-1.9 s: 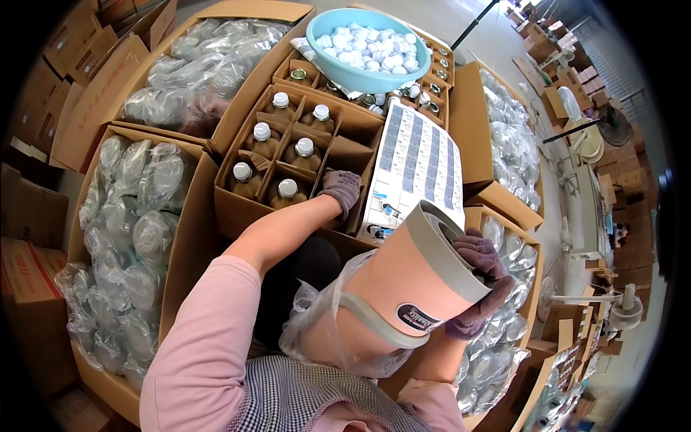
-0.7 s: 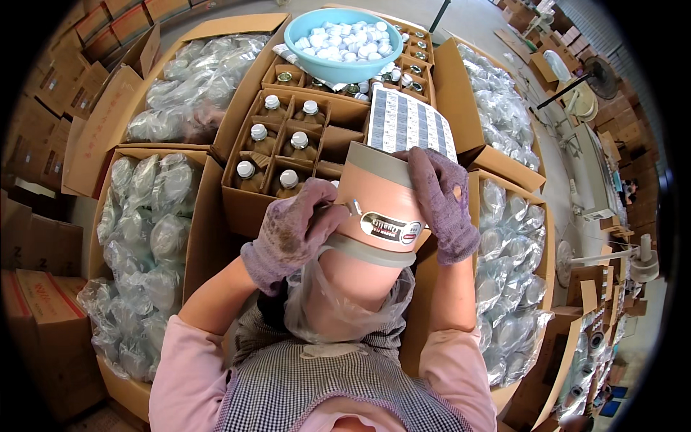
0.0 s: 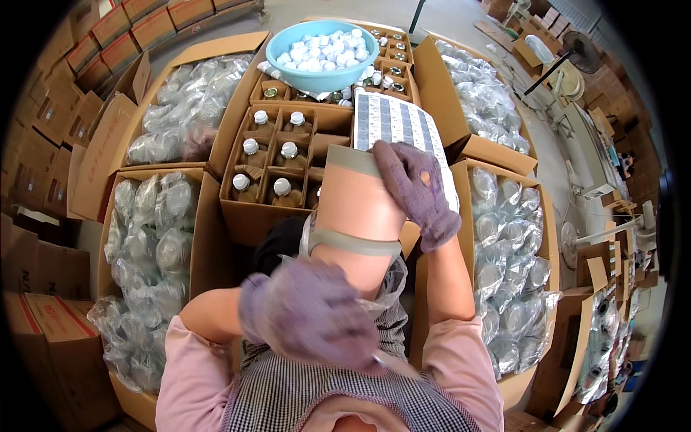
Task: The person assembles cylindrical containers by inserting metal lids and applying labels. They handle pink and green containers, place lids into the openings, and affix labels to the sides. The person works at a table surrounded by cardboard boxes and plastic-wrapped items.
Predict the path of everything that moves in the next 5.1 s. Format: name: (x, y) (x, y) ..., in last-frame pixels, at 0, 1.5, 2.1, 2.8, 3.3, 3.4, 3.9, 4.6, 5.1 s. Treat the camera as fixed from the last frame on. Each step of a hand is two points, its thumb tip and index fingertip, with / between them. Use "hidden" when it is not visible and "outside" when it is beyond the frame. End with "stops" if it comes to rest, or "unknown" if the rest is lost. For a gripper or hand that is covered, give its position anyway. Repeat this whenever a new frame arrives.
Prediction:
pink thermos shell: (356, 225) (362, 255) (358, 239) (360, 242) (357, 238) (362, 249) stops
gray round screw-on base: (356, 160) (388, 181) (376, 163) (371, 167) (368, 169) (371, 168) (375, 171) stops
yellow utility knife: (391, 363) (272, 199) (312, 280) hidden hidden hidden (349, 208) hidden hidden
small blue and white barcode sticker: hidden hidden (341, 201) (369, 214) (360, 215) (362, 210) (367, 218) stops
clear plastic bag: (373, 297) (323, 302) (338, 319) (342, 314) (346, 319) (344, 315) (340, 317) stops
left hand: (356, 317)/(362, 296) (293, 195)/(297, 187) (324, 283)/(309, 261) (337, 207)/(334, 200) (363, 259)/(363, 265) (361, 242)/(353, 241) (345, 216)/(338, 209) (322, 211)/(316, 207) (350, 216)/(334, 218)
right hand: (383, 164)/(373, 150) (424, 170)/(405, 163) (428, 131)/(394, 155) (417, 149)/(388, 164) (407, 154)/(385, 168) (409, 152)/(389, 166) (413, 157)/(391, 168) stops

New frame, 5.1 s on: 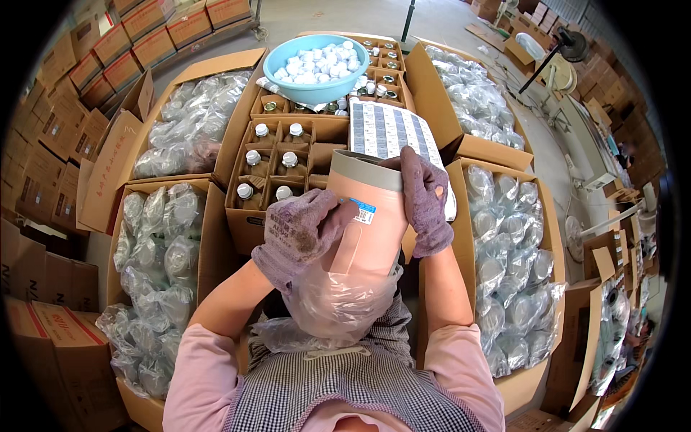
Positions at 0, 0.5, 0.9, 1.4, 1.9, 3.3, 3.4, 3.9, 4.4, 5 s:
gray round screw-on base: (368, 170) (369, 166) (368, 169) (369, 170) (365, 173) (379, 168) (377, 167) (386, 169) (390, 179) (389, 175)
yellow utility knife: hidden hidden (344, 197) (348, 209) (351, 221) hidden hidden (253, 251) (308, 210) (393, 151)
small blue and white barcode sticker: (363, 212) (361, 207) (361, 212) (366, 215) (364, 222) (256, 217) stops
clear plastic bag: (338, 308) (337, 309) (336, 308) (339, 311) (339, 310) (343, 304) (343, 303) (345, 304) (344, 306) (352, 294)
left hand: (347, 210)/(332, 213) (366, 235)/(345, 246) (328, 200)/(327, 196) (349, 210)/(338, 208) (351, 223)/(336, 225) (256, 218)/(251, 226) (256, 217)/(251, 225) (246, 216)/(254, 222) (295, 166)/(289, 183) (371, 128)/(369, 126)
right hand: (401, 154)/(385, 166) (401, 153)/(385, 166) (401, 156)/(385, 167) (403, 156)/(387, 168) (401, 159)/(381, 169) (416, 147)/(390, 166) (417, 146)/(390, 166) (423, 154)/(400, 163) (440, 162)/(409, 180) (427, 161)/(406, 171)

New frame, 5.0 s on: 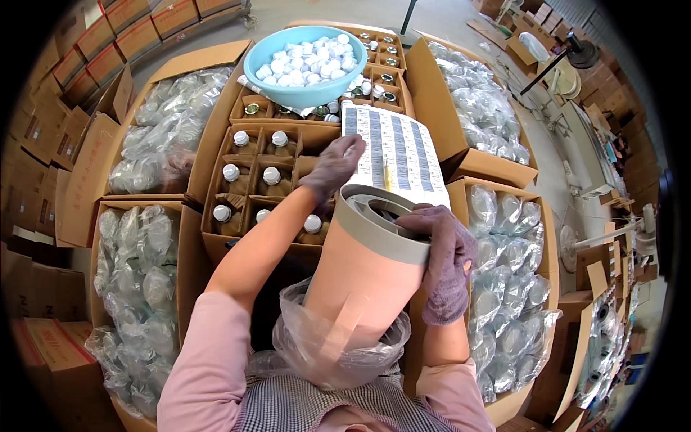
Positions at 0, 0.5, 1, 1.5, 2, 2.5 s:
pink thermos shell: (360, 286) (335, 289) (340, 300) (311, 284) (276, 285) (276, 285)
gray round screw-on base: (384, 219) (347, 212) (351, 248) (313, 212) (260, 212) (260, 212)
clear plastic bag: (338, 348) (330, 349) (294, 362) (308, 361) (284, 357) (284, 357)
left hand: (365, 145)/(361, 139) (333, 262)/(316, 200) (290, 299)/(300, 264) (286, 330)/(281, 311) (335, 179)/(318, 170) (345, 182)/(332, 183)
right hand: (436, 219)/(408, 223) (378, 197)/(359, 208) (414, 234)/(383, 245) (394, 160)/(373, 156) (385, 199)/(398, 184) (396, 183)/(401, 175)

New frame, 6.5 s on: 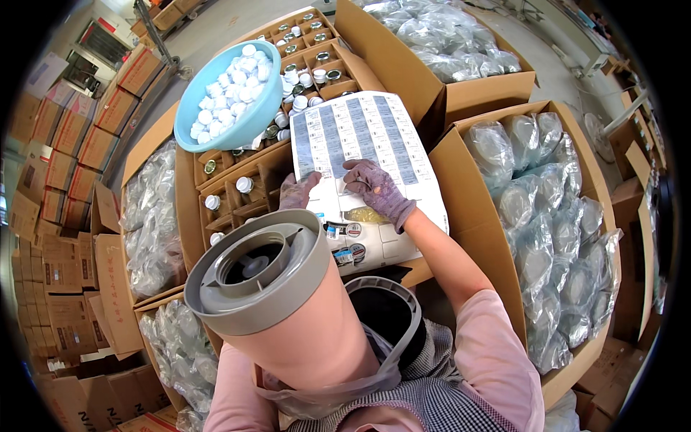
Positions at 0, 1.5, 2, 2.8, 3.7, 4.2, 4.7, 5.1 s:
pink thermos shell: (302, 329) (319, 287) (362, 301) (354, 319) (353, 325) (353, 332) (344, 336) (339, 340)
gray round screw-on base: (256, 269) (248, 234) (272, 363) (256, 372) (258, 360) (262, 360) (269, 360) (276, 316)
white rectangular barcode label: (348, 187) (164, 251) (267, 332) (299, 337) (313, 329) (316, 323) (296, 324) (274, 320)
clear plastic bag: (329, 391) (341, 355) (364, 359) (365, 355) (374, 354) (377, 352) (370, 354) (369, 350)
left hand: (318, 176)/(310, 171) (154, 283)/(156, 274) (241, 344)/(238, 334) (265, 343)/(263, 338) (282, 334)/(281, 327) (294, 321)/(283, 312) (291, 308)/(264, 254) (302, 348)/(273, 322)
right hand: (350, 185)/(351, 182) (257, 253)/(248, 203) (363, 185)/(369, 245) (341, 323)/(326, 273) (336, 328)/(332, 269) (333, 333)/(337, 277) (323, 332)/(326, 276) (300, 313)/(281, 278)

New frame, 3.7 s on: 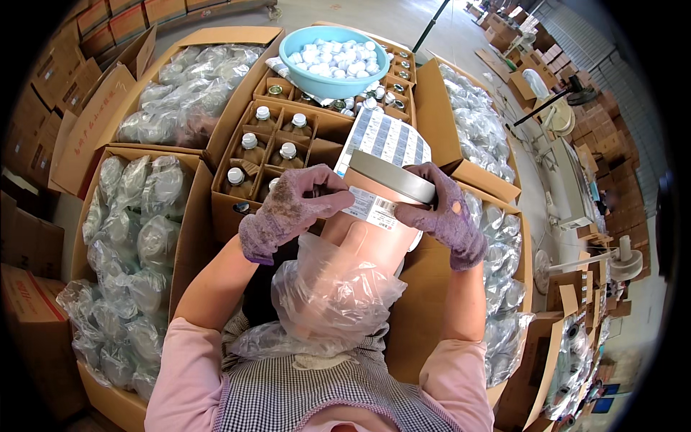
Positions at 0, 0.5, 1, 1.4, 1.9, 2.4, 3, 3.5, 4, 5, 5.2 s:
pink thermos shell: (363, 243) (364, 245) (360, 243) (347, 249) (338, 270) (356, 233) (356, 233) (356, 233) (323, 242) (312, 213) (312, 213)
gray round screw-on base: (392, 176) (391, 179) (389, 184) (374, 178) (331, 189) (351, 185) (343, 104) (372, 123) (309, 116) (176, 141) (179, 152)
white rectangular barcode label: (371, 208) (370, 209) (349, 206) (329, 197) hidden hidden hidden hidden hidden hidden hidden
clear plastic bag: (333, 299) (334, 299) (327, 298) (321, 299) (292, 330) (305, 325) (305, 325) (305, 325) (313, 328) (300, 299) (300, 299)
left hand: (346, 203)/(342, 199) (351, 202)/(342, 194) (360, 190)/(351, 153) (311, 244)/(297, 211) (291, 161)/(322, 154) (319, 152)/(317, 97) (340, 135)/(339, 113) (359, 145)/(360, 114) (272, 166)/(257, 137) (177, 181)/(157, 157) (173, 146)/(160, 129)
right hand: (394, 211)/(407, 178) (392, 212)/(404, 186) (391, 206)/(400, 181) (386, 186)/(378, 164) (421, 166)/(383, 198) (436, 169)/(414, 138) (384, 113)/(408, 91) (391, 142)/(379, 120) (368, 152)/(349, 139) (264, 196)/(262, 183) (263, 194)/(264, 182)

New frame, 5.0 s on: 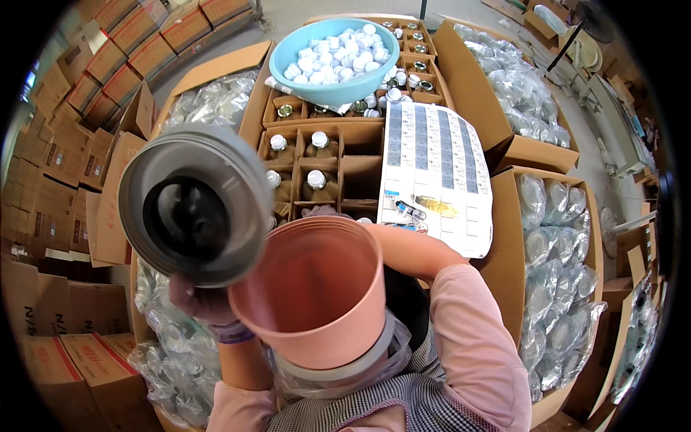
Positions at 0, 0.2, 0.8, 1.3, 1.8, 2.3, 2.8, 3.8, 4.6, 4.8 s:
pink thermos shell: (324, 308) (324, 308) (324, 308) (360, 313) (370, 318) (377, 316) (384, 336) (378, 329) (395, 343) (390, 343)
gray round screw-on base: (194, 205) (200, 214) hidden hidden (296, 168) (313, 179) (314, 199) (283, 150) (332, 204) (320, 205)
silver glass thermos liner: hidden hidden (278, 153) (348, 183) (345, 238) (367, 255) (378, 288) (377, 283) (387, 288) (382, 289)
clear plastic bag: (340, 378) (340, 378) (340, 378) (346, 387) (363, 387) (367, 385) (360, 398) (363, 394) (373, 399) (368, 399)
left hand: (193, 273)/(166, 254) (180, 235)/(164, 215) (249, 133)/(307, 126) (267, 195)/(301, 159) (278, 216)/(280, 172) (341, 229)/(312, 187) (312, 232)/(314, 207) (281, 208)/(246, 155) (337, 252)/(292, 211) (330, 251)/(285, 213)
right hand: (304, 235)/(299, 219) (303, 231)/(301, 217) (310, 214)/(248, 194) (375, 167)/(365, 95) (333, 215)/(333, 198) (361, 262)/(355, 225) (372, 275)/(368, 247) (372, 297)/(341, 262) (402, 289)/(356, 299) (393, 292)/(347, 295)

